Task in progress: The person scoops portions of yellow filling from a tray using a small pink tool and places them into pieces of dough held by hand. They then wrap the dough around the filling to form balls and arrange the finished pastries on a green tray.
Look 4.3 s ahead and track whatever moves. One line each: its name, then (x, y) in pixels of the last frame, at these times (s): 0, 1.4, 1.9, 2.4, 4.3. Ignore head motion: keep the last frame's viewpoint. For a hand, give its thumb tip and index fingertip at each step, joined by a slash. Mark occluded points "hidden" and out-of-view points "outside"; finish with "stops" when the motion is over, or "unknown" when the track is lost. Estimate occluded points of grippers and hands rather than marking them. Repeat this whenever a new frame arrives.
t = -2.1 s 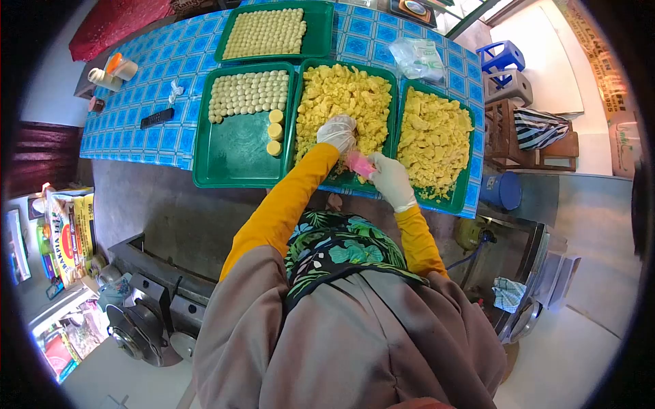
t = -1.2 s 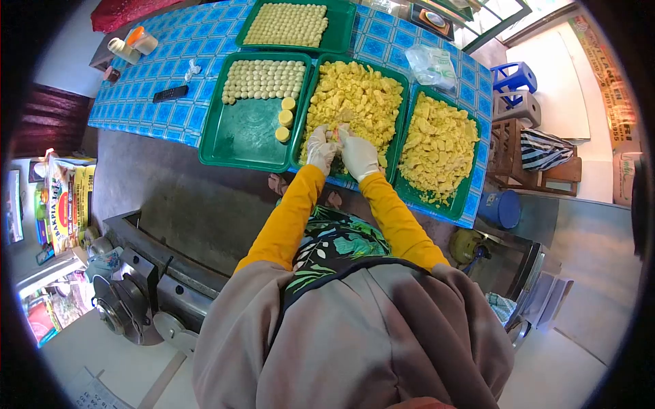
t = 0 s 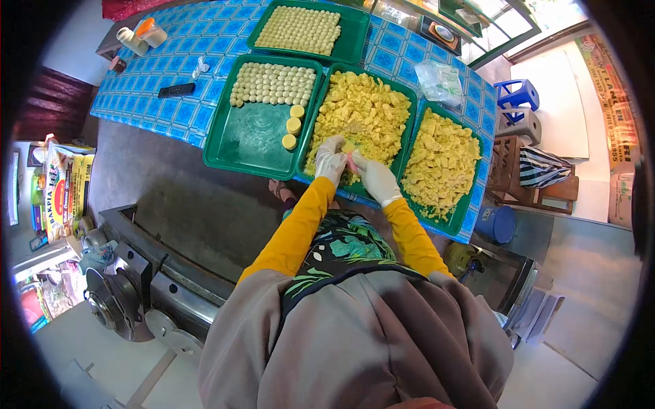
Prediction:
pink plastic scoop: (353, 165) (362, 169) (385, 181) (385, 181) hidden
left hand: (342, 151)/(342, 135) (342, 154)/(340, 140) (342, 154)/(336, 142) (343, 154)/(338, 142) (341, 163)/(339, 148)
right hand: (357, 163)/(354, 154) (363, 152)/(358, 141) (341, 147)/(345, 143) (344, 147)/(347, 143) (291, 141)/(281, 121)

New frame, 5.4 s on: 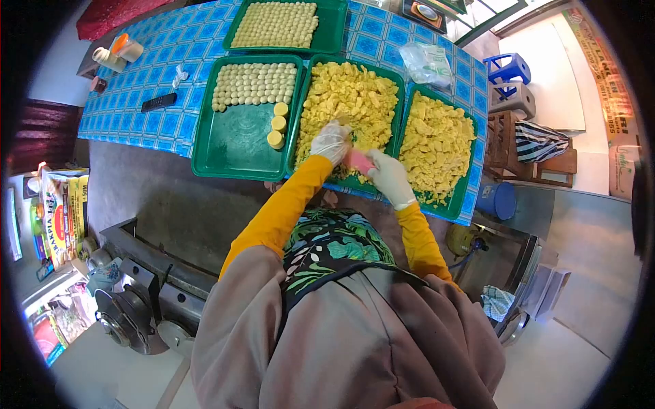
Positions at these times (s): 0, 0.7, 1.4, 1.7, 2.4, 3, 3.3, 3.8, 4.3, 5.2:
pink plastic scoop: (365, 166) (334, 149) (359, 162) (342, 164) (326, 145) (335, 164) (353, 167) (372, 173) stops
small round mold: (346, 133) (326, 144) (327, 146) (330, 147) (321, 144) (330, 147) (329, 146) (329, 146) (313, 148) (325, 153)
molded yellow filling disc: hidden hidden hidden hidden hidden hidden hidden hidden (327, 145) (278, 123)
left hand: (349, 138)/(347, 130) (334, 147)/(319, 125) (335, 155)/(325, 137) (339, 158)/(334, 156) (328, 153)/(317, 137) (328, 149)/(320, 131) (330, 150)/(329, 139) (331, 157)/(325, 142) (322, 147)/(308, 134) (330, 155)/(317, 139)
right hand: (371, 166)/(371, 156) (339, 150)/(340, 146) (362, 159)/(362, 153) (346, 161)/(349, 159) (335, 151)/(333, 144) (345, 163)/(343, 156) (354, 154)/(354, 145) (331, 141)/(337, 140) (325, 144)/(323, 127) (322, 123)/(320, 109)

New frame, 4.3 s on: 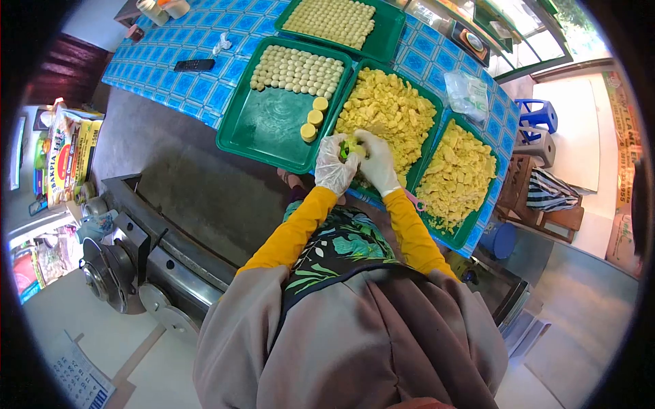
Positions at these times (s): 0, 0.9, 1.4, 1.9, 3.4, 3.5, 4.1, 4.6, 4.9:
pink plastic scoop: (409, 195) (409, 195) (387, 179) (405, 187) (390, 157) (380, 153) (386, 158) (364, 143) (373, 168)
small round mold: (346, 150) (355, 158) (375, 129) (380, 146) (365, 144) (365, 146) (364, 143) (359, 141) (366, 147)
molded yellow filling disc: (357, 150) (316, 117) stops
left hand: (355, 152)/(344, 135) (360, 161)/(350, 142) (372, 131)/(372, 123) (373, 135)/(373, 130) (370, 156)/(366, 140) (369, 154)/(365, 140) (369, 146)/(365, 139) (370, 146)/(364, 132) (366, 150)/(364, 129)
right hand: (357, 149)/(360, 133) (362, 129)/(363, 115) (389, 184)/(392, 179) (409, 181)/(407, 175) (389, 158)/(391, 158) (380, 165)/(383, 157) (388, 170)/(396, 156) (368, 163)/(372, 139) (375, 166)/(377, 162)

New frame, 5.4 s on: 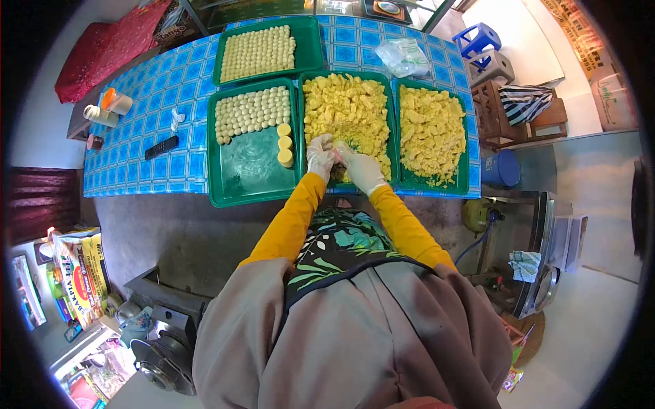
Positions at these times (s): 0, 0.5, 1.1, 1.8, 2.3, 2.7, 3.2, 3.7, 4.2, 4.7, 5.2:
pink plastic scoop: (340, 155) (348, 163) (358, 153) (345, 152) (341, 159) (354, 153) (338, 154) (372, 168) (387, 174) stops
left hand: (337, 147)/(330, 134) (345, 161)/(346, 157) (346, 156)/(341, 154) (337, 150)/(328, 150) (333, 148)/(330, 144) (339, 152)/(337, 141) (334, 152)/(329, 145) (338, 153)/(337, 142) (343, 158)/(333, 144) (339, 157)/(335, 144) (336, 174)/(330, 161)
right hand: (347, 159)/(341, 151) (353, 164)/(348, 154) (366, 156)/(356, 142) (355, 155)/(347, 144) (356, 165)/(346, 152) (360, 150)/(352, 139) (348, 161)/(338, 144) (365, 151)/(364, 139) (338, 149)/(342, 145) (341, 148)/(344, 145) (332, 154)/(325, 141)

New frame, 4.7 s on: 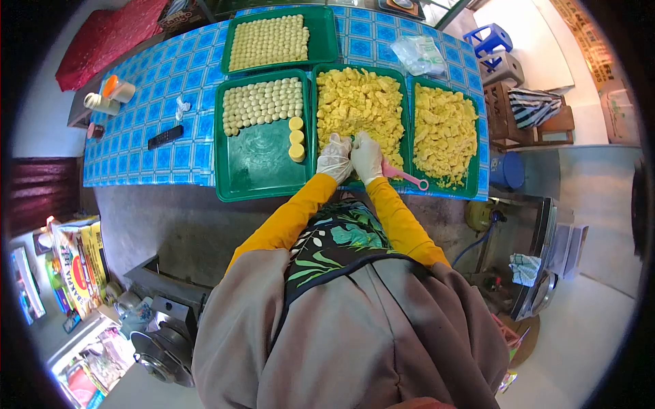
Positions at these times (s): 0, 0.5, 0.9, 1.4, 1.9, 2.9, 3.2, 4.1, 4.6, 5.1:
pink plastic scoop: (398, 174) (398, 174) (398, 174) (398, 174) (379, 164) (391, 170) (372, 175) (376, 147) (366, 145) (365, 144)
small round mold: (350, 146) (341, 154) (343, 152) (346, 148) (348, 145) (350, 164) (347, 166) (352, 133) (355, 144) (350, 134)
molded yellow filling disc: hidden (344, 148) (348, 131) (297, 129) (296, 123) stops
left hand: (352, 154)/(348, 141) (349, 171)/(342, 158) (347, 169)/(342, 155) (352, 175)/(350, 161) (351, 147)/(344, 133) (343, 169)/(341, 160) (348, 173)/(340, 166) (362, 145)/(353, 132) (362, 148)/(350, 141) (357, 142)/(349, 133)
right hand: (354, 145)/(357, 142) (345, 151)/(339, 137) (337, 132)/(344, 114) (298, 135)/(273, 122) (388, 163)/(389, 157) (392, 163)/(394, 163) (373, 168)/(374, 167) (378, 148)/(380, 144) (375, 158)/(371, 148) (374, 149)/(370, 128)

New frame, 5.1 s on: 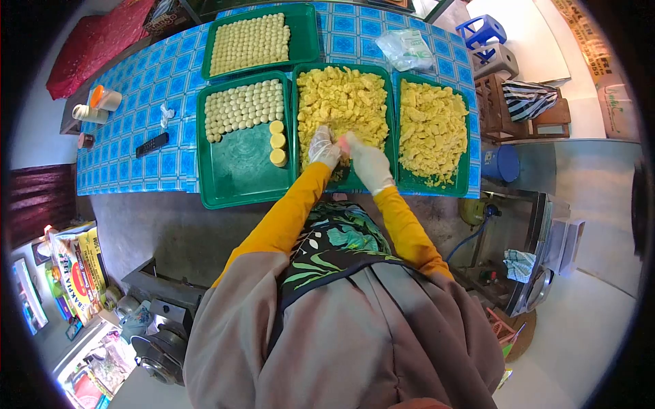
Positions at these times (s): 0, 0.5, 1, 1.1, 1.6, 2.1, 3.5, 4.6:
pink plastic scoop: (346, 147) (340, 151) (340, 150) (338, 150) (344, 149) (335, 153) (348, 164) (384, 173)
small round mold: (333, 136) (332, 141) (332, 146) (331, 148) (335, 146) (330, 146) (335, 151) (339, 152)
left hand: (340, 143)/(331, 134) (332, 138)/(328, 126) (333, 156)/(328, 135) (337, 156)/(326, 134) (333, 145)/(329, 136) (329, 146)/(325, 133) (334, 158)/(333, 145) (343, 158)/(338, 146)
right hand: (357, 150)/(352, 129) (352, 160)/(343, 144) (349, 156)/(342, 143) (348, 157)/(339, 139) (360, 154)/(349, 138) (345, 158)/(336, 138) (355, 163)/(347, 154) (343, 149)/(346, 147)

